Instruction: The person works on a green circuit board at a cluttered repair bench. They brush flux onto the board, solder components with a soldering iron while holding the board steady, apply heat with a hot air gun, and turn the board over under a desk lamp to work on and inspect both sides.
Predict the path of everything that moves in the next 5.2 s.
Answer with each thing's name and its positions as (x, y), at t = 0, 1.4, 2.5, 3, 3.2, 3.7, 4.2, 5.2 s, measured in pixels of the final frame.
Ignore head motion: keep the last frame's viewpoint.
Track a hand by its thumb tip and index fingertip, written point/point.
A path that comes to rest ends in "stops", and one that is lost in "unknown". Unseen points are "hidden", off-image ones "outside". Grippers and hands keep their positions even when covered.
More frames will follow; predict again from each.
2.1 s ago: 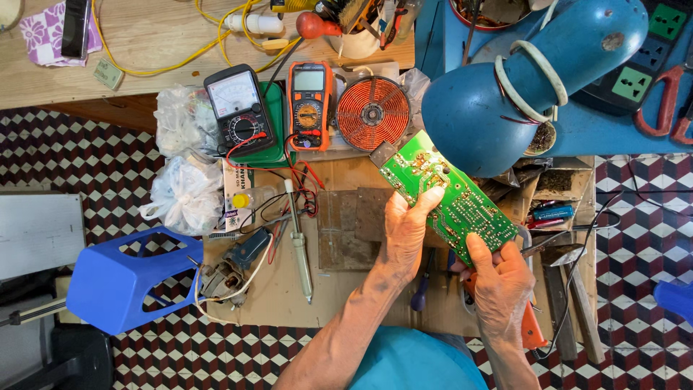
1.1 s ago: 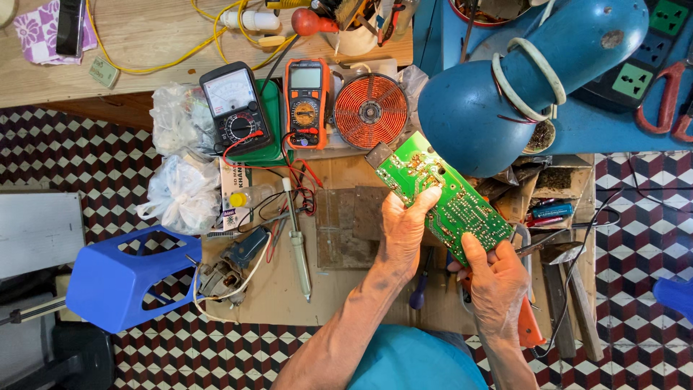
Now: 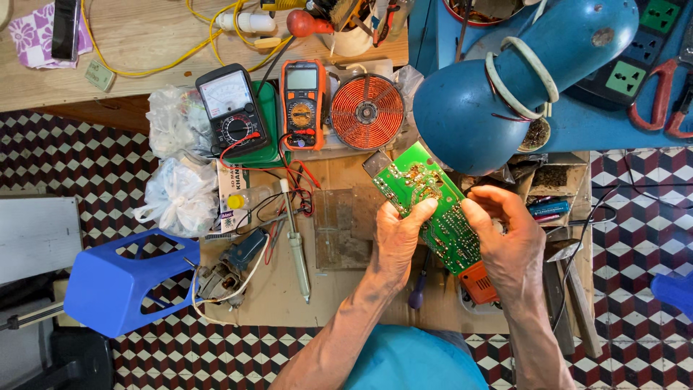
left hand: (432, 204)/(436, 195) (434, 205)/(439, 196) (438, 205)/(443, 197) (434, 187)/(438, 183) (434, 184)/(437, 179) (442, 185)/(443, 177) (443, 188)/(444, 180) (441, 192)/(448, 186)
right hand: (471, 205)/(478, 192) (461, 197)/(459, 196) (464, 199)/(461, 199) (458, 207)/(455, 209) (467, 191)/(461, 182) (466, 185)/(463, 179) (464, 191)/(462, 183) (464, 195)/(464, 191)

